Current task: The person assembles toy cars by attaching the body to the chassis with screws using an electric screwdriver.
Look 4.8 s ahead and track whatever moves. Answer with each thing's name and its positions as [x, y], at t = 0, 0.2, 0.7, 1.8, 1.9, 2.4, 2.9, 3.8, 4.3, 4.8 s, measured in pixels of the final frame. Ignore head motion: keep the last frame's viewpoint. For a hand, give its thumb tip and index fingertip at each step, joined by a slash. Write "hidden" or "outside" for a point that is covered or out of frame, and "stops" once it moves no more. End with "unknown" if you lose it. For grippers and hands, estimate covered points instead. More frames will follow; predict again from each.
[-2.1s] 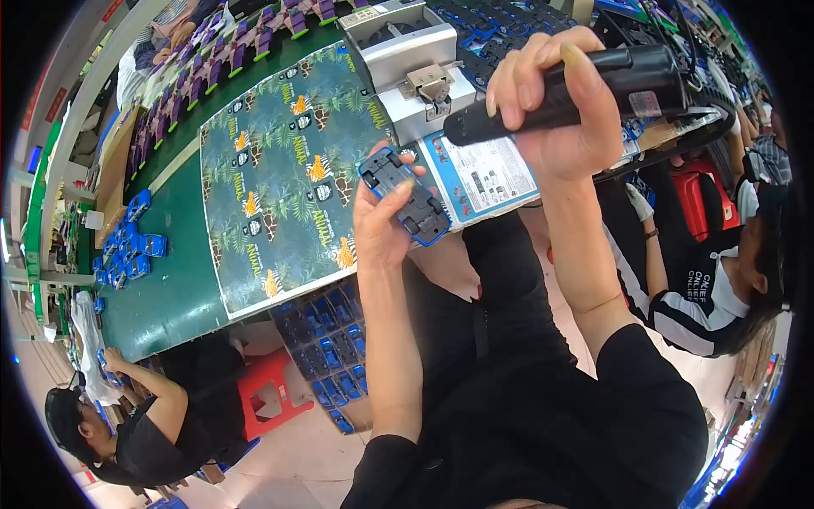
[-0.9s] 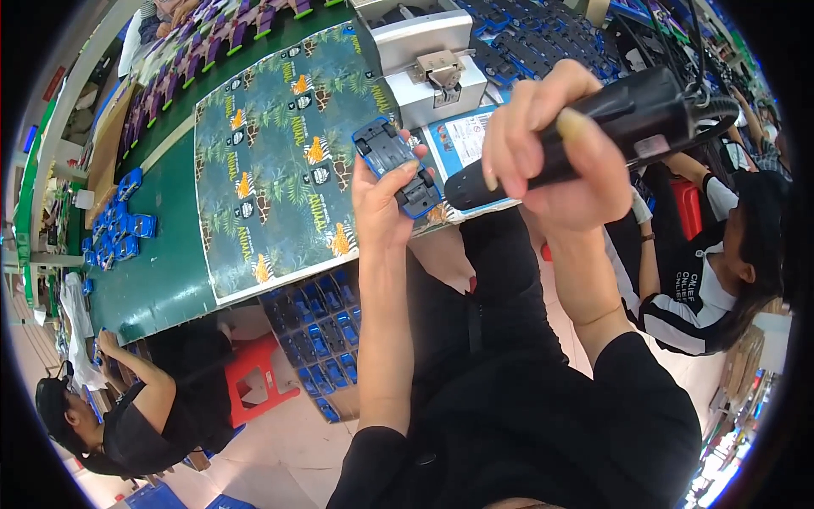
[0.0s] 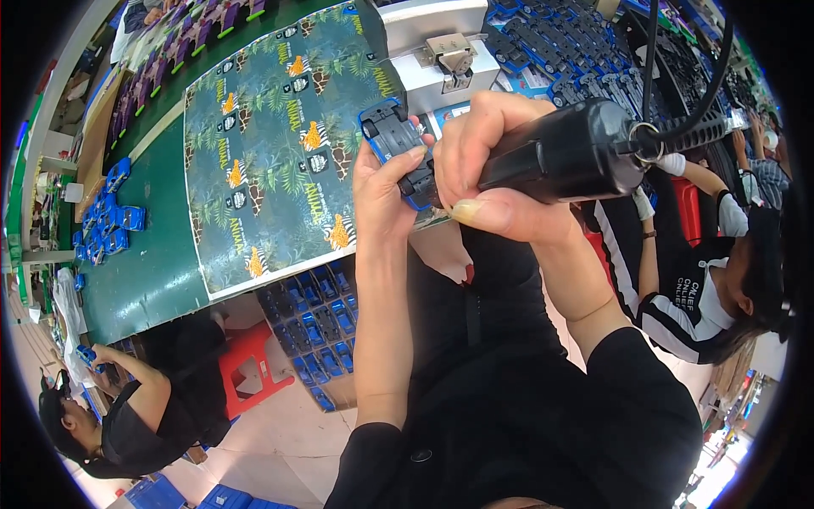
black electric screwdriver: [547, 155] [550, 157] [588, 56] [554, 82] [553, 80] [600, 123] [565, 113] [693, 217] [696, 204] [636, 130]
blue toy car with black chassis: [401, 153] [401, 155] [432, 176] [430, 167] [431, 167] [348, 159] [175, 247] [110, 290] stops
blue toy car with black chassis: hidden hidden hidden hidden hidden hidden hidden [560, 101] [491, 145] [426, 190]
left hand: [421, 153]/[399, 119] [420, 151]/[399, 120] [436, 150]/[421, 129] [445, 168]/[436, 138] [443, 166]/[434, 137] [410, 148]/[379, 115] [215, 240]/[160, 220] [578, 108]/[538, 97] [472, 107]/[474, 107] [421, 152]/[427, 149]
right hand: [457, 216]/[477, 172] [463, 208]/[481, 170] [568, 33]/[527, 27] [442, 125]/[469, 92] [443, 122]/[470, 89] [659, 132]/[604, 82] [566, 89]/[553, 89] [687, 243]/[669, 209] [688, 226]/[668, 193] [665, 120]/[637, 106]

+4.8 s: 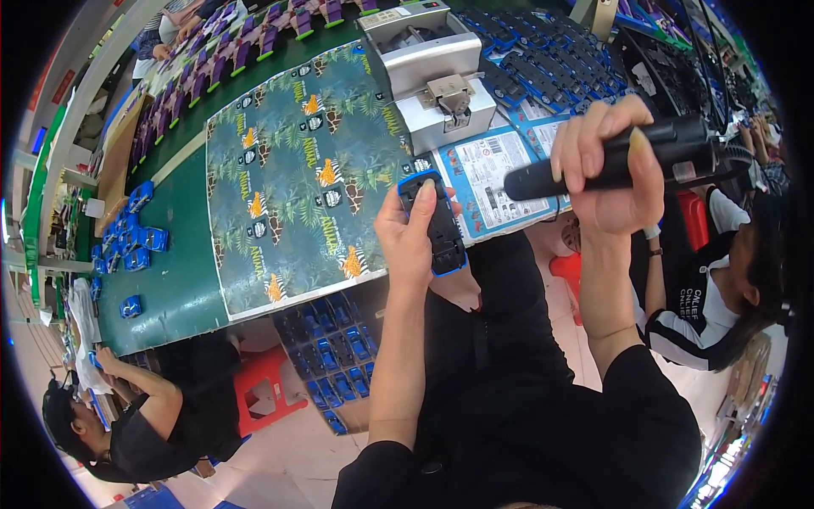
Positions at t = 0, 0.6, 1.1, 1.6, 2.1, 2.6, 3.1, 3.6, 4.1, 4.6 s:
black electric screwdriver: [613, 159] [521, 48] [530, 57] [576, 66] [467, 48] [578, 142] [529, 59] [495, 62] [576, 152] [552, 195]
blue toy car with black chassis: [432, 223] [446, 224] stops
left hand: [427, 188]/[433, 184] [453, 188]/[449, 189] [452, 188]/[455, 184] stops
right hand: [640, 146]/[614, 136] [464, 12]/[477, 30] [487, 21]/[493, 48] [563, 29]/[537, 24] [407, 49]/[429, 59] [595, 118]/[558, 109] [487, 9]/[501, 23] [449, 19]/[467, 48] [574, 132]/[549, 120] [513, 196]/[520, 166]

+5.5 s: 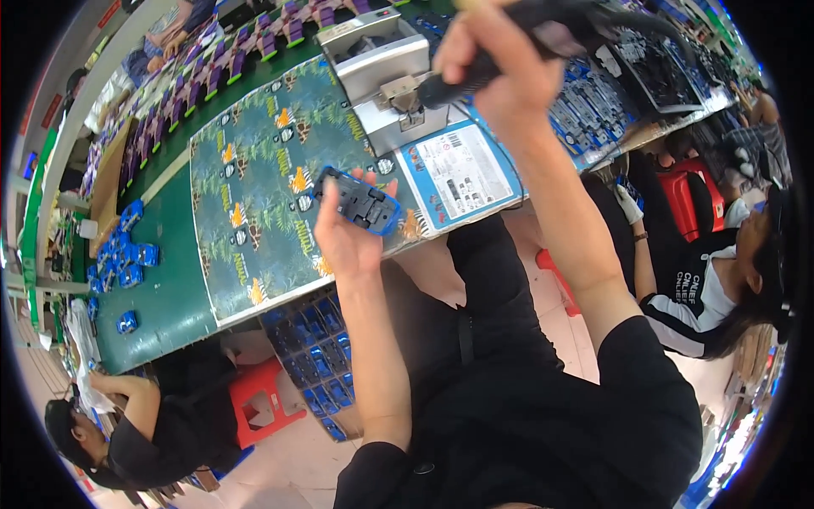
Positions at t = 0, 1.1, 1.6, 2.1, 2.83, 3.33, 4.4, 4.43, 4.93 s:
black electric screwdriver: [509, 53] [515, 152] [469, 186] [470, 185] [516, 141] [510, 138] [604, 203] [608, 201] [633, 202]
blue toy car with black chassis: [359, 201] [366, 197] [355, 197] [357, 202] [309, 206] [272, 240] [129, 297] stops
left hand: [328, 185]/[340, 176] [385, 190]/[359, 162] [392, 193]/[367, 166] [388, 191]/[376, 170] [259, 198]/[317, 161] [325, 263]/[297, 206] [522, 130]/[506, 108] [527, 123]/[509, 104] [569, 120]/[536, 112]
right hand: [478, 6]/[466, 24] [457, 165]/[441, 153] [415, 230]/[427, 195] [428, 223]/[436, 193] [494, 130]/[494, 129] [499, 116]/[495, 116] [558, 240]/[560, 212] [563, 237]/[566, 209] [595, 233]/[594, 207]

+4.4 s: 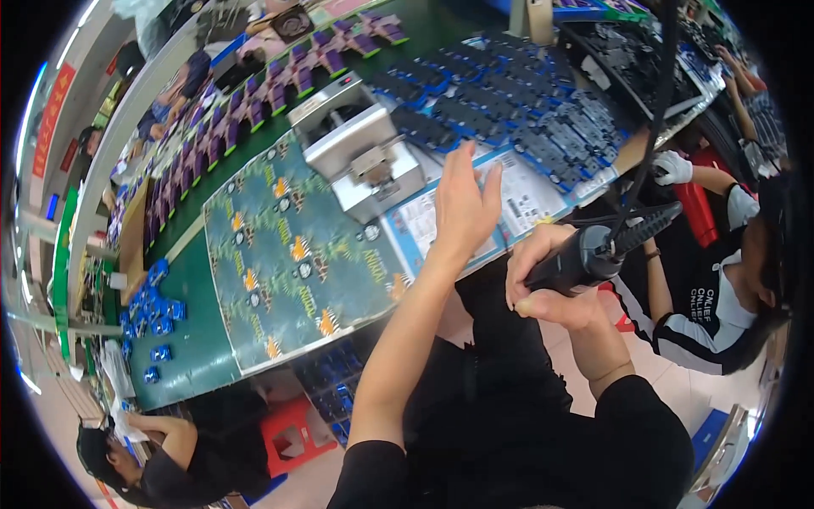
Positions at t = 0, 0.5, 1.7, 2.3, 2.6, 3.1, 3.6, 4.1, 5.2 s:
black electric screwdriver: [568, 263] [599, 256] [464, 228] [474, 224] [506, 228] [487, 178] [463, 154] stops
blue toy car with black chassis: [547, 158] [549, 158] [406, 281] [387, 281] [391, 283] [389, 283] [396, 275] [392, 277] [398, 281]
left hand: [498, 172]/[479, 154] [549, 154]/[515, 150] [415, 261]/[407, 248] [381, 259]/[390, 246] [384, 260]/[393, 249] [391, 260]/[394, 250] [423, 269]/[405, 255] [417, 277]/[400, 256] [396, 264]/[393, 243]
right hand: [513, 311]/[520, 279] [549, 303]/[556, 269] [444, 213]/[422, 209] [430, 220]/[423, 214] [495, 213]/[464, 209] [450, 161]/[449, 163] [420, 290]/[451, 227] [381, 280]/[388, 242] [378, 251]/[378, 251]

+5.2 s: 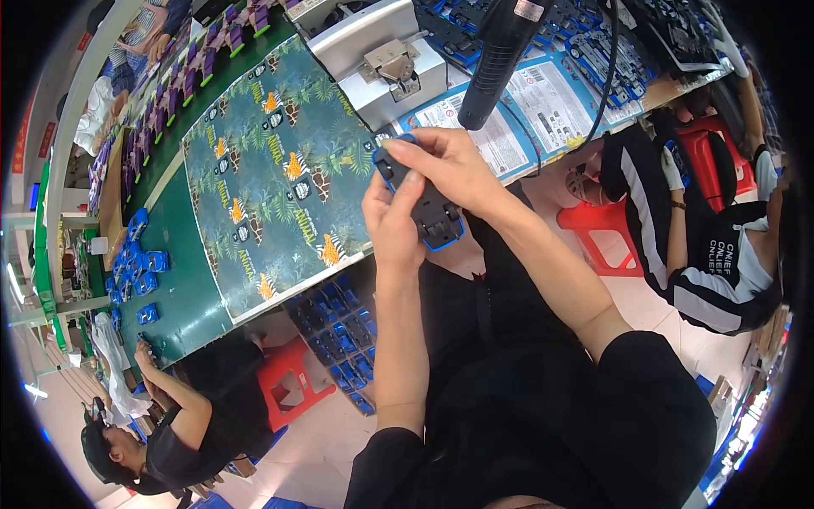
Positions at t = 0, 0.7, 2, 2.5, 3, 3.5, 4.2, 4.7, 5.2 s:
black electric screwdriver: [499, 53] [499, 53] [497, 53] outside [407, 24] [517, 75] [524, 129] [536, 15] outside
blue toy car with black chassis: [422, 193] [333, 201] [344, 198] [388, 178] [358, 194] [367, 205] [385, 203] [344, 205] [349, 194]
left hand: [416, 176]/[410, 153] [425, 198]/[412, 175] [398, 177]/[403, 164] [420, 166]/[413, 153] [421, 164]/[417, 156] [427, 163]/[421, 152] [430, 168]/[419, 154] [346, 178]/[342, 157] [380, 185]/[349, 160]
right hand: [395, 159]/[392, 161] [439, 226]/[438, 201] [480, 18]/[469, 9] outside [331, 0]/[362, 18] [462, 59]/[469, 60] [433, 146]/[463, 125] outside outside

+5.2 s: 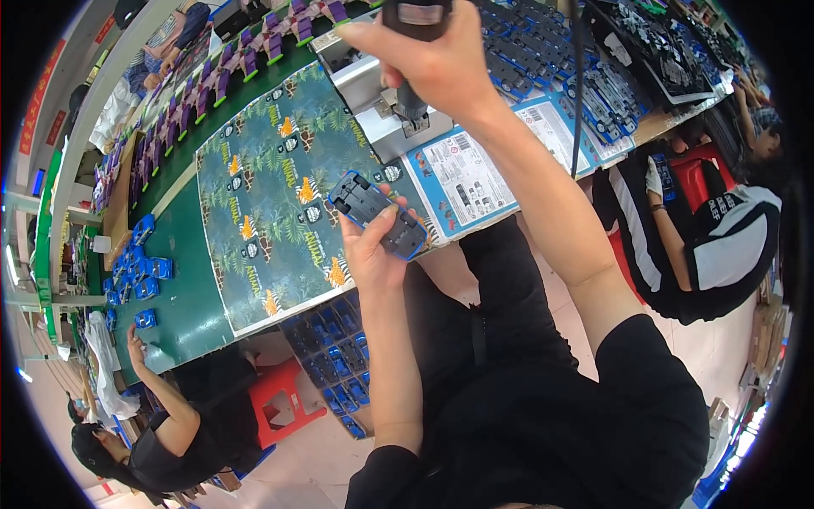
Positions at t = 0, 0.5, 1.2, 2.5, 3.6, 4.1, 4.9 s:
black electric screwdriver: [413, 45] [500, 173] [479, 193] [539, 136] [673, 201] [683, 197] [501, 184]
blue toy car with black chassis: [378, 216] [378, 214] [378, 212] [232, 270] [165, 291] stops
blue toy car with black chassis: hidden hidden hidden hidden [588, 115] [504, 161] [436, 238]
left hand: [390, 214]/[363, 189] [395, 205]/[365, 182] [396, 205]/[369, 182] [266, 289]/[230, 252] [595, 116]/[560, 98] [493, 128]/[506, 129] [437, 214]/[435, 206]
right hand: [346, 30]/[373, 42] [443, 198]/[464, 190] [409, 249]/[432, 219] [520, 114]/[523, 117] [652, 229]/[639, 199] [672, 218]/[654, 187] [510, 158]/[485, 155]

